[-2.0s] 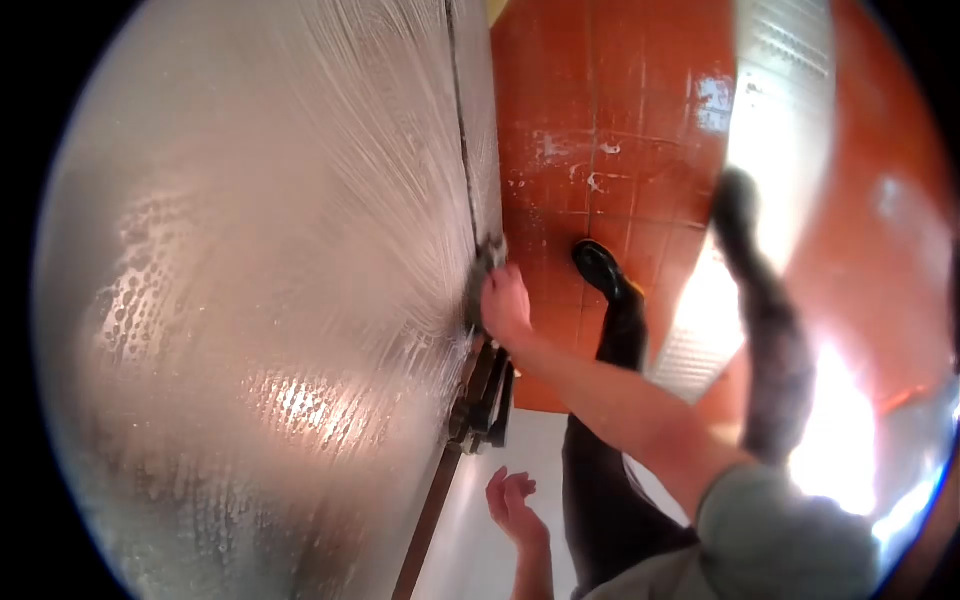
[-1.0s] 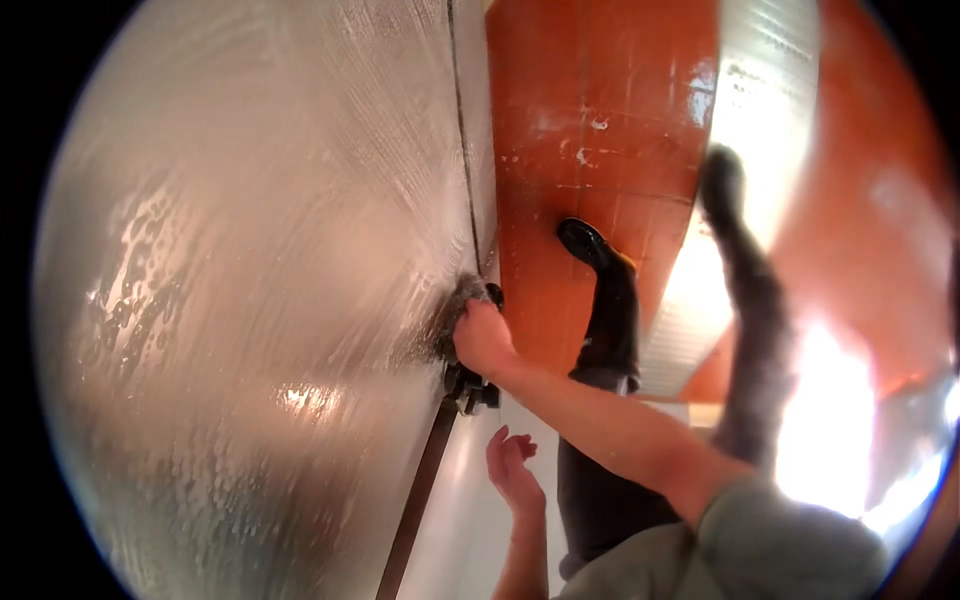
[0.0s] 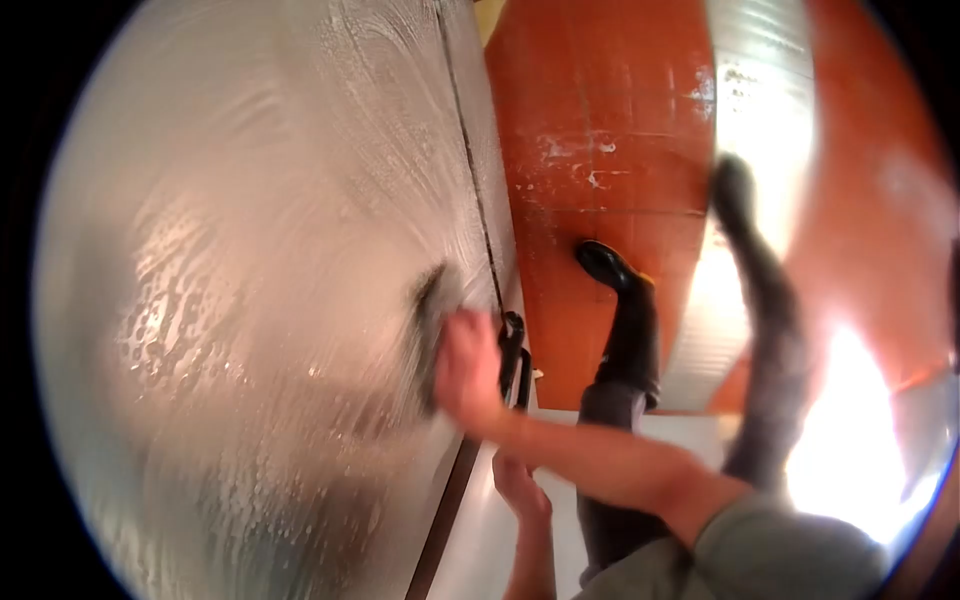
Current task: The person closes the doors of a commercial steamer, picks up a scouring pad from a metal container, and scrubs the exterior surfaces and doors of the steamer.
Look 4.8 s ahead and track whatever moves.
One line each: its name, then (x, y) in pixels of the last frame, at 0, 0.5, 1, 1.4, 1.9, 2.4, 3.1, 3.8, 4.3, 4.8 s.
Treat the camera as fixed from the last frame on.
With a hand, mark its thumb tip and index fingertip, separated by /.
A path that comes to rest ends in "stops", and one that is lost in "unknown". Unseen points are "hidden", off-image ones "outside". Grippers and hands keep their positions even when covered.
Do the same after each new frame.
gray steel wool scouring pad: (435, 330) (475, 358) (491, 349) (495, 320) (446, 346) (448, 332) (441, 337) (444, 167) (466, 212) (432, 95)
left hand: (514, 454)/(512, 439) (518, 463)/(514, 451) (532, 455)/(528, 442) (531, 462)/(527, 449) (526, 468)/(520, 456) (513, 474)/(507, 460) (513, 467)/(507, 455) (516, 446)/(510, 435) (519, 444)/(516, 431) (530, 453)/(521, 442)
right hand: (448, 343)/(441, 317) (482, 341)/(486, 336) (485, 329)/(485, 338) (487, 325)/(490, 312) (452, 345)/(454, 327) (453, 318)/(455, 306) (447, 319)/(447, 302) (451, 140)/(453, 143) (471, 191)/(473, 192) (438, 70)/(440, 62)

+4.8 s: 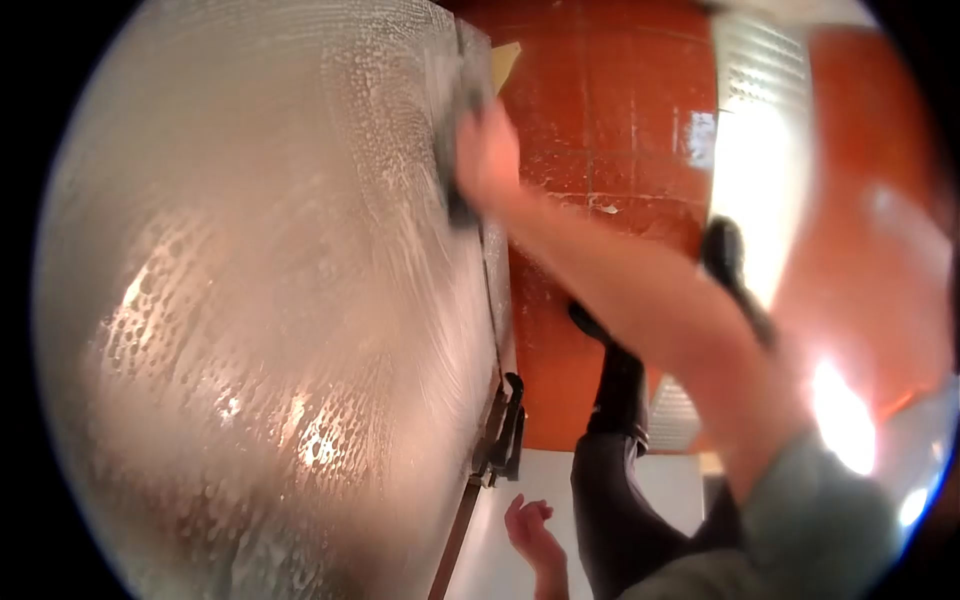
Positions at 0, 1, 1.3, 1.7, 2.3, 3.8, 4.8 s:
gray steel wool scouring pad: (458, 150) (469, 259) (600, 486) outside outside hidden hidden
left hand: (532, 511)/(523, 499) (562, 535)/(555, 523) outside/(595, 592) outside outside unknown
right hand: (468, 124)/(469, 114) (463, 205)/(449, 209) (626, 447)/(543, 426) outside unknown

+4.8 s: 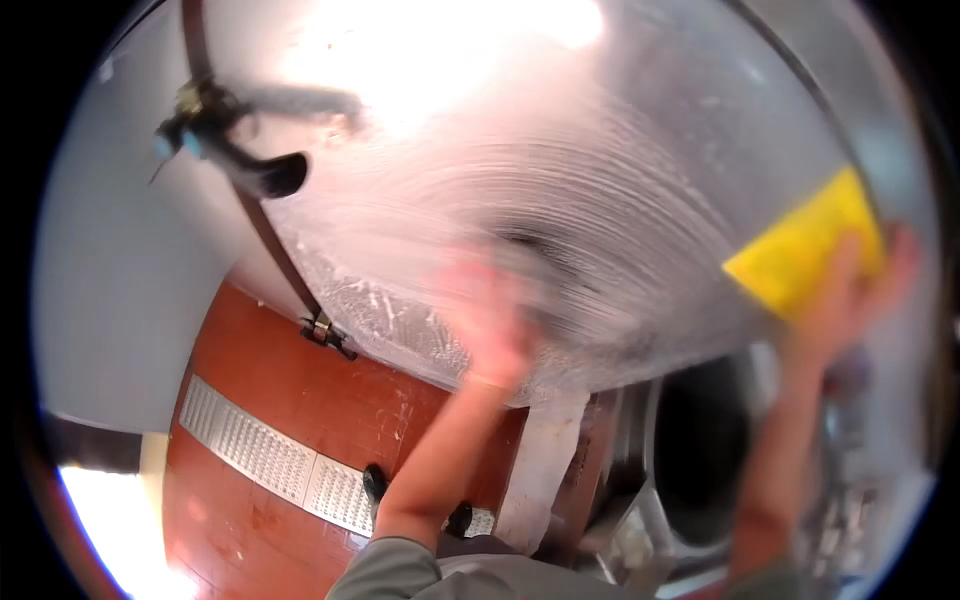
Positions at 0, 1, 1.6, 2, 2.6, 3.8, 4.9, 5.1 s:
gray steel wool scouring pad: (502, 270) (468, 337) (398, 321) (388, 344) (373, 403) (329, 323) (357, 346) (334, 343)
left hand: (526, 291)/(494, 253) (481, 341)/(449, 344) (409, 320)/(389, 325) (369, 336)/(380, 340) (361, 393)/(376, 392) (306, 495)/(313, 487) (326, 501)/(332, 496) (322, 515)/(327, 511)
right hand: (851, 233)/(894, 222) (855, 247)/(891, 235) (864, 256)/(879, 232) (873, 248)/(901, 234) (366, 406)/(347, 383) (338, 335)/(339, 329) (358, 355)/(358, 353) (333, 347)/(332, 345)

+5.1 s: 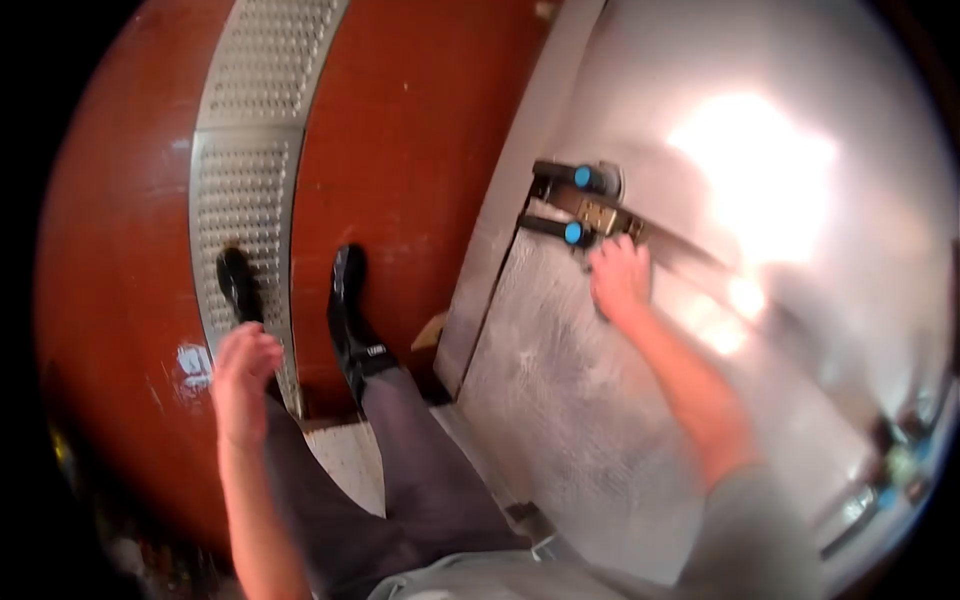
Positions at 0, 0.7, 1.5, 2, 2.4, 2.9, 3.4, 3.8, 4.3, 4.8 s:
gray steel wool scouring pad: (605, 274) (665, 329) (723, 388) (784, 423) (716, 364) (628, 298) (554, 265) (541, 227) (528, 260) (531, 263)
left hand: (247, 336)/(255, 325) (190, 476)/(185, 471) (180, 457)/(173, 450) (168, 443)/(162, 437) unknown
right hand: (598, 272)/(594, 262) (573, 389)/(576, 379) (714, 401)/(715, 397) (779, 424)/(781, 422) unknown

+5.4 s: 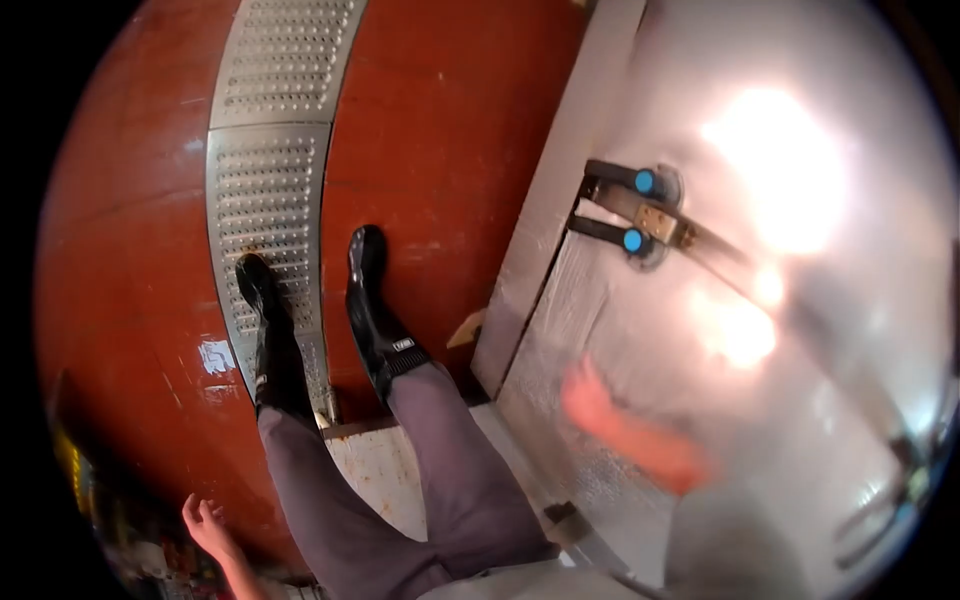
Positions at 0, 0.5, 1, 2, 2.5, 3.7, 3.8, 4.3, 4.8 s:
gray steel wool scouring pad: hidden hidden hidden hidden (625, 464) (652, 528) (647, 529) (637, 529) (619, 512)
left hand: (200, 501)/(193, 493) (194, 516)/(187, 511) (177, 491)/(170, 483) (157, 487)/(151, 476) (116, 470)/(109, 457) (667, 553)/(656, 500) (648, 556)/(646, 514) (647, 529)/(644, 512) (634, 498)/(615, 497)
right hand: (575, 401)/(576, 383) (568, 291)/(570, 282) (563, 322)/(567, 312) (595, 468)/(593, 455) (606, 478)/(605, 469) (641, 536)/(645, 519) (640, 538)/(640, 519) (633, 552)/(629, 519) (638, 526)/(617, 514)

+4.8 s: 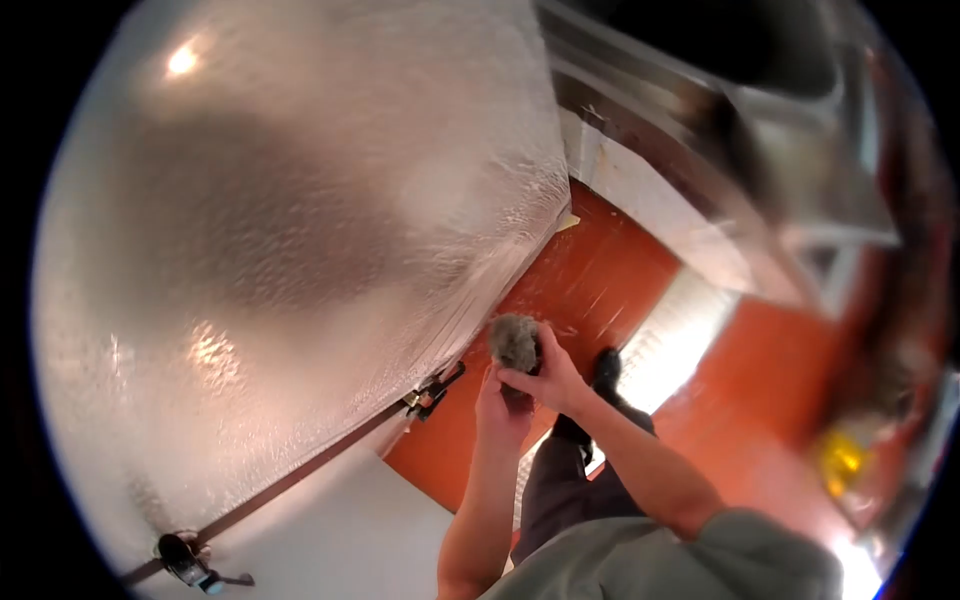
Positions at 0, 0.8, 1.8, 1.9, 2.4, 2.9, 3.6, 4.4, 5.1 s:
gray steel wool scouring pad: (514, 348) (488, 297) (518, 283) (498, 305) (543, 244) (563, 227) (567, 214) (570, 208) (565, 152)
left hand: (493, 361)/(510, 347) (453, 385)/(448, 377) (452, 379)/(441, 358) (449, 380)/(439, 360) (443, 374)/(442, 358) (445, 379)/(438, 359) (452, 376)/(441, 359) (435, 387)/(430, 371) (451, 382)/(439, 364)
right hand: (503, 374)/(515, 325) (487, 302)/(496, 295) (518, 279)/(517, 287) (504, 300)/(505, 304) (545, 241)/(544, 244) (559, 226)/(557, 231) (554, 216)/(556, 216) (569, 209)/(570, 208) (565, 162)/(571, 151)

